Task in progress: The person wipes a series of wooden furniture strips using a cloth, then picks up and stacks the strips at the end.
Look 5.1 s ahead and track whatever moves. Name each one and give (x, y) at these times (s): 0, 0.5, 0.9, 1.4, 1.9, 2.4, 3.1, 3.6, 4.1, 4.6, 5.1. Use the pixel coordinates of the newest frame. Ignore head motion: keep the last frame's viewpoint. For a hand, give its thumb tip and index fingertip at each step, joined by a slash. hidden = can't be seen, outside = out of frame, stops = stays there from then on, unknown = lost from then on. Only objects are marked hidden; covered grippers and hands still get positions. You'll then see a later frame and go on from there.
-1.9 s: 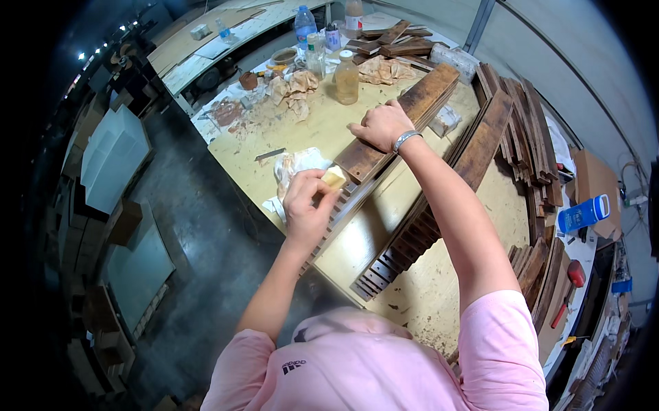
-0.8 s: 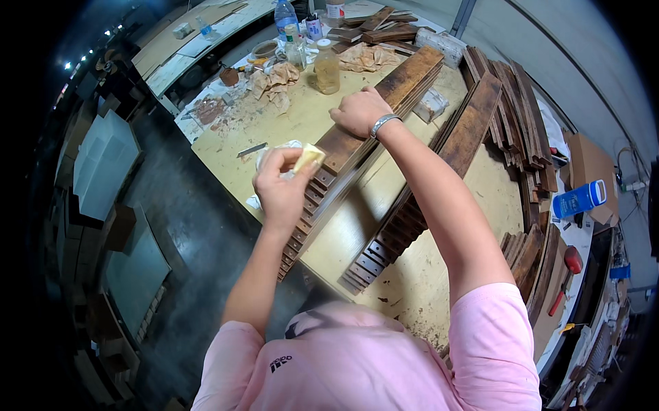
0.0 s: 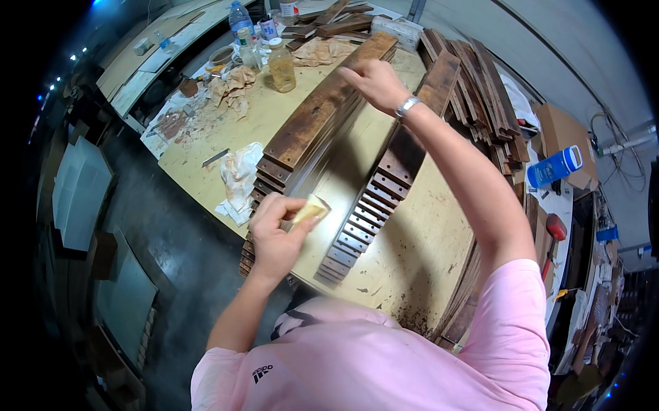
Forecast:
small yellow wax block: (313, 211) (378, 247) (368, 247) (337, 247) (329, 260) (339, 301) (234, 208) (189, 156) stops
stained white cloth: (240, 180) (240, 180) (240, 180) (240, 180) (240, 180) (240, 180) (240, 180) (224, 144) (235, 241) (234, 228) (287, 130)
left hand: (312, 216)/(304, 206) (380, 242)/(371, 233) (364, 249)/(357, 242) (339, 247)/(331, 239) (330, 265)/(322, 260) (338, 306)/(332, 298) (206, 151)/(199, 143) (221, 156)/(221, 133) (223, 247)/(227, 241) (221, 238)/(226, 229) (286, 161)/(296, 140)
right hand: (338, 71)/(352, 86) (373, 122)/(392, 120) (374, 117)/(392, 116) (372, 117)/(387, 111) (372, 111)/(390, 111) (373, 114)/(391, 110) (394, 130)/(410, 130) (315, 93)/(322, 86) (271, 128)/(293, 122) (271, 172)/(289, 159) (300, 122)/(313, 118)

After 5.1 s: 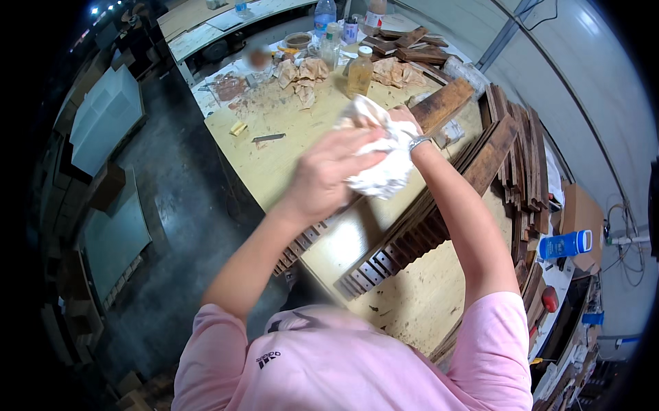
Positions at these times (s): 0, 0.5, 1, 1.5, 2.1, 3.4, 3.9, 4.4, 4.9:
stained white cloth: (379, 149) (315, 194) (307, 209) (291, 233) (249, 283) (275, 276) (357, 175) (267, 214) (336, 231)
left hand: (362, 175)/(379, 159) (304, 217)/(317, 190) (303, 222)/(316, 209) (293, 255)/(303, 252) (243, 284)/(248, 277) (278, 296)/(286, 287) (365, 198)/(376, 170) (260, 229)/(264, 207) (333, 242)/(344, 232)
right hand: (368, 138)/(379, 138) (359, 126)/(381, 134) (360, 122)/(381, 130) (365, 123)/(387, 131) (366, 119)/(392, 126) (370, 119)/(383, 123) (363, 124)/(384, 128) (356, 124)/(376, 130) (463, 143)/(479, 129)

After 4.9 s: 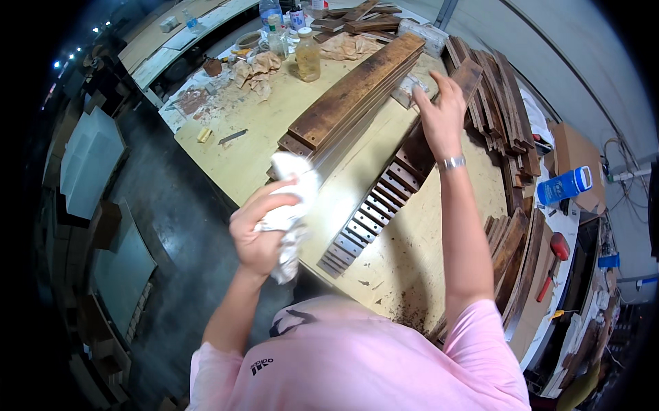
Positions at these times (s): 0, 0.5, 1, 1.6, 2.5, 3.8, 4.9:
small yellow wax block: (205, 135) (205, 135) (205, 135) (205, 135) (205, 135) (205, 135) (379, 183)
stained white cloth: (290, 203) (339, 227) (351, 219) (357, 224) (371, 208) (313, 221) (313, 221)
left hand: (288, 215)/(295, 201) (323, 249)/(330, 244) (350, 252)/(357, 240) (354, 234)/(369, 219) (378, 232)/(396, 224) (210, 150)/(210, 146) (379, 192)/(378, 173)
right hand: (414, 89)/(432, 73) (412, 128)/(425, 110) (393, 124)/(400, 115) (382, 133)/(396, 137) (377, 146)/(396, 150) (397, 124)/(415, 135) (394, 123)/(408, 135)

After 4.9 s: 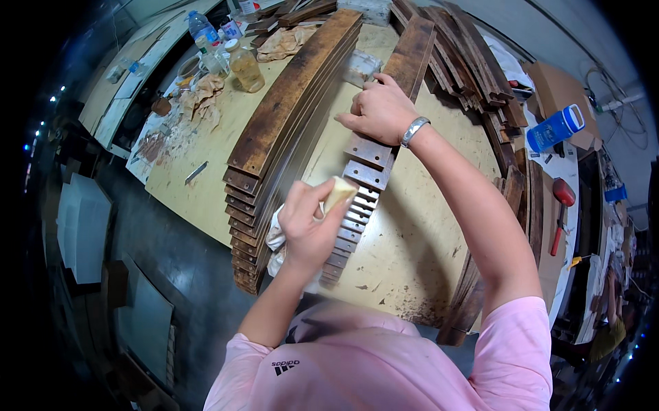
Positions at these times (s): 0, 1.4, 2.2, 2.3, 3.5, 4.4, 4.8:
small yellow wax block: (340, 192) (353, 223) (341, 209) (345, 212) (361, 276) (316, 297) hidden
left hand: (343, 201)/(335, 183) (355, 229)/(348, 217) (344, 207)/(336, 201) (347, 208)/(338, 203) (359, 277)/(349, 274) (310, 272)/(309, 273) (317, 278)/(316, 272)
right hand: (342, 118)/(364, 124) (336, 111)/(358, 118) (337, 110)/(359, 116) (337, 111)/(359, 116) (335, 108)/(356, 107) (336, 106)/(361, 104) (338, 104)/(361, 102)

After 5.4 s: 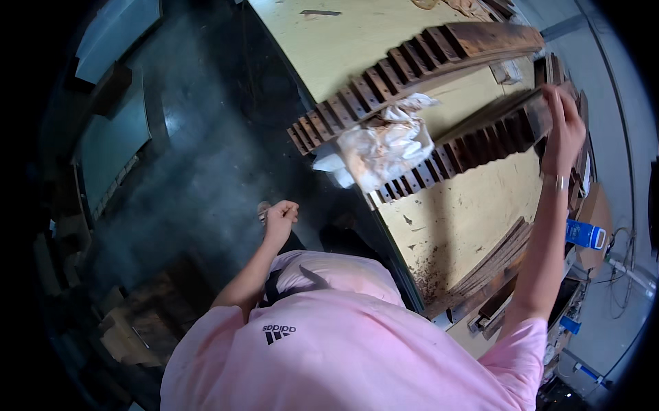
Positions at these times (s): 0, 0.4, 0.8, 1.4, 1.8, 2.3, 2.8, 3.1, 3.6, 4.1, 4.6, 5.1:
small yellow wax block: hidden hidden hidden (320, 174) (286, 198) (256, 200) (249, 67) outside outside stops
stained white cloth: (383, 146) (383, 146) (383, 146) (383, 146) (383, 146) (383, 146) (383, 146) (383, 146) (399, 151) (362, 166) (450, 190) (440, 175)
left hand: (294, 208)/(297, 207) (258, 240)/(258, 240) (241, 243)/(242, 243) (233, 254)/(235, 258) (247, 247)/(247, 246) (240, 206)/(253, 208) (244, 74)/(250, 69) (286, 3)/(280, 4) (332, 16)/(342, 10) (355, 182)/(399, 144) (445, 167)/(469, 164) (433, 189)/(453, 181)
right hand: (550, 97)/(543, 91) (293, 243)/(296, 240) (306, 196)/(310, 199) (320, 177)/(322, 177) (287, 201)/(290, 201) (255, 204)/(256, 204) (248, 127)/(248, 126) (267, 122)/(267, 120) (381, 166)/(403, 153) (384, 173)/(400, 160) (524, 110)/(532, 98) (513, 87)/(518, 86)

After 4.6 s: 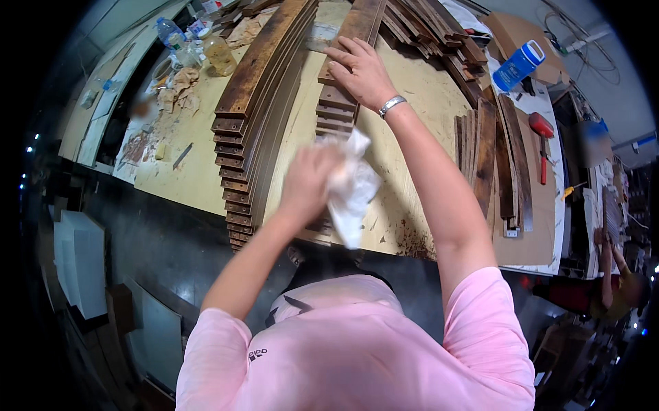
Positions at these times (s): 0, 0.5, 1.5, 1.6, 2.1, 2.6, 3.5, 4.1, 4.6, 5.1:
stained white cloth: (350, 185) (337, 180) (332, 211) (325, 237) (271, 263) (162, 141) (194, 102) stops
stack of curved wooden strips: (257, 82) (257, 82) (257, 82) (257, 82) (257, 82) (257, 82) (282, 87) (295, 85) (305, 82) (344, 79)
left hand: (323, 181)/(331, 162) (338, 198)/(341, 180) (337, 229)/(340, 213) (333, 247)/(333, 234) (249, 268)/(246, 257) (137, 131)/(132, 120) (262, 137)/(281, 142) (279, 136)/(296, 138) (292, 133)/(306, 139) (308, 133)/(321, 141)
right hand: (330, 67)/(328, 49) (309, 62)/(318, 51) (314, 60)/(318, 50) (314, 61)/(319, 51) (324, 66)/(328, 61) (329, 65)/(335, 57) (276, 198)/(277, 189) (299, 201)/(300, 214) (379, 123)/(357, 128) (380, 120)/(360, 127)

